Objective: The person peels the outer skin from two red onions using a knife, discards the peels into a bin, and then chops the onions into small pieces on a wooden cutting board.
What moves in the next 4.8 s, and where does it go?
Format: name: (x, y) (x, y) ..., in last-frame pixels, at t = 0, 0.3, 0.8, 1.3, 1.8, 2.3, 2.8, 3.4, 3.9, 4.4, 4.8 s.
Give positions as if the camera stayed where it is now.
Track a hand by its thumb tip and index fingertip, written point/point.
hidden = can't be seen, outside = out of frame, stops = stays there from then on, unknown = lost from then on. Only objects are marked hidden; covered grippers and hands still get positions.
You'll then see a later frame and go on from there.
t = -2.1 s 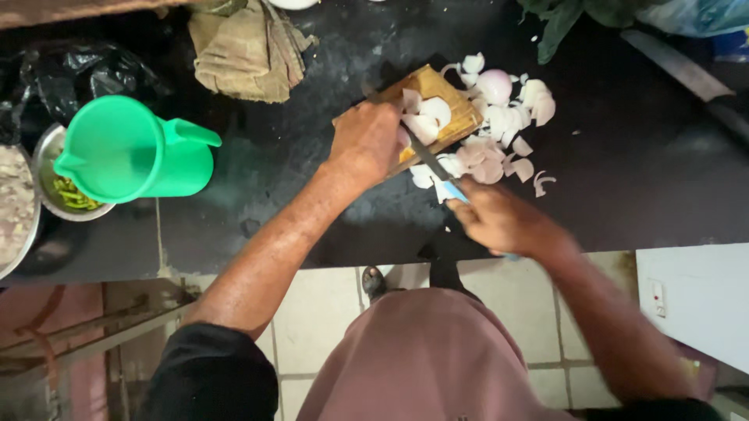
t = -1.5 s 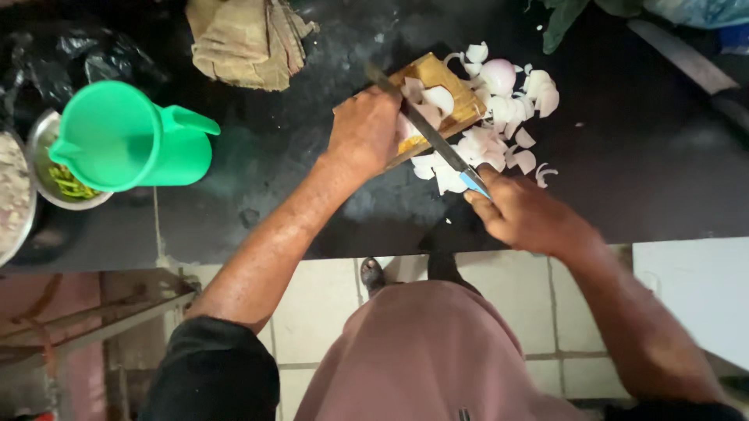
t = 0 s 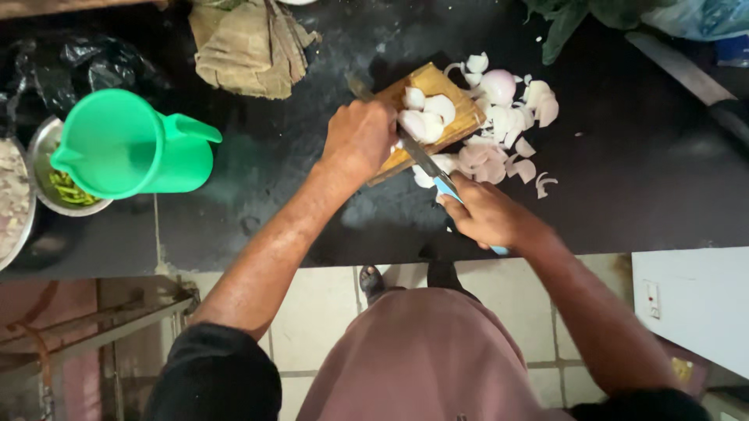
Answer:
blue-handled knife: (428, 165) (429, 170) (395, 189) (453, 176) (459, 168) (448, 164) (435, 167) (441, 167) (431, 169) (422, 165) (439, 167)
peeled onion half: (497, 87) (497, 87) (490, 87) (413, 128) (406, 131) (398, 139) stops
left hand: (391, 138)/(387, 132) (390, 129)/(390, 124) (488, 72)/(498, 74) (396, 144)/(407, 104) (391, 137)/(398, 119) (391, 140)/(391, 120) (387, 141)/(389, 128) stops
right hand: (449, 204)/(454, 195) (446, 208)/(452, 207) (414, 229)/(419, 218) (469, 219)/(473, 207) (490, 227)/(509, 202) (475, 210)/(483, 197) (454, 212)/(456, 199) (458, 203)/(460, 193) (454, 209)/(455, 196) (436, 203)/(446, 202) (460, 206)/(456, 190)

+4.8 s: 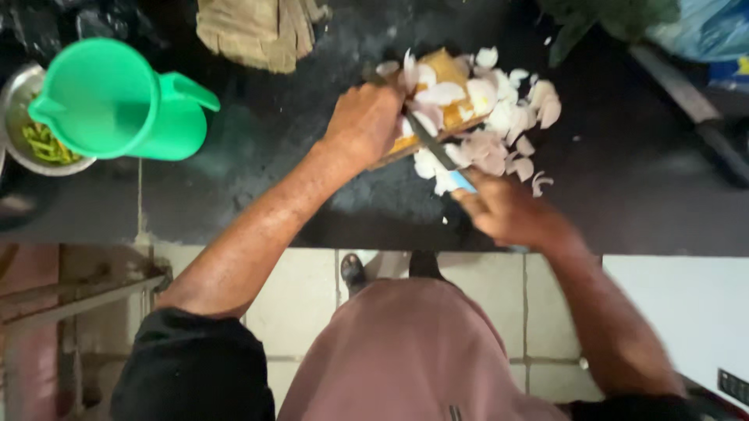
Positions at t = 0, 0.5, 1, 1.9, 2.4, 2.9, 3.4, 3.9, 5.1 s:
blue-handled knife: (442, 156) (426, 155) (420, 152) (420, 155) (424, 169) (431, 161) (459, 151) (522, 154) (663, 140)
wooden cutting board: (419, 106) (419, 106) (419, 106) (419, 106) (419, 106) (419, 106) (402, 104) (430, 102) (298, 60)
pile of onion slices: (497, 126) (497, 126) (497, 126) (497, 126) (497, 126) (497, 126) (497, 126) (494, 126) (470, 140)
left hand: (390, 125)/(388, 113) (389, 120)/(388, 112) (388, 124)/(386, 117) (386, 120)/(388, 113) (383, 133)/(363, 93) (402, 159)/(365, 51) (394, 165)/(349, 61) (411, 150)/(396, 42) (401, 94)/(393, 34)
right hand: (460, 197)/(457, 181) (438, 197)/(441, 194) (435, 195)/(443, 190) (441, 201)/(447, 194) (431, 204)/(443, 196) (432, 206)/(440, 203) (454, 190)/(454, 184) (512, 207)/(523, 201) (517, 80)/(548, 44)

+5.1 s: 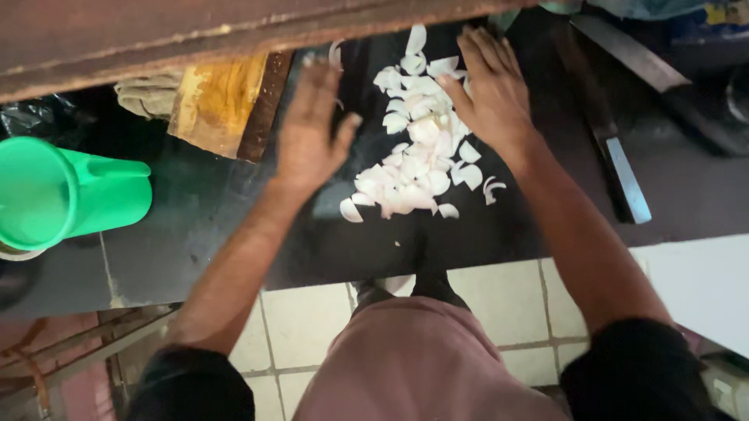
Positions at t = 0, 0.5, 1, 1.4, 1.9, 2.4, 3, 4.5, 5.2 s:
pile of onion slices: (421, 146) (409, 193) (424, 160) (448, 205) stops
left hand: (343, 118)/(317, 67) (374, 108)/(365, 79) (417, 111)/(429, 81) (356, 170)/(335, 139) (447, 313)/(451, 282) (369, 369)/(364, 333) (333, 355)/(325, 339) (351, 348)/(345, 331) (358, 354)/(351, 337)
right hand: (451, 80)/(473, 39) (479, 129)/(479, 117) (449, 107)/(435, 98) (504, 140)/(511, 115) (478, 141)/(480, 127) unknown

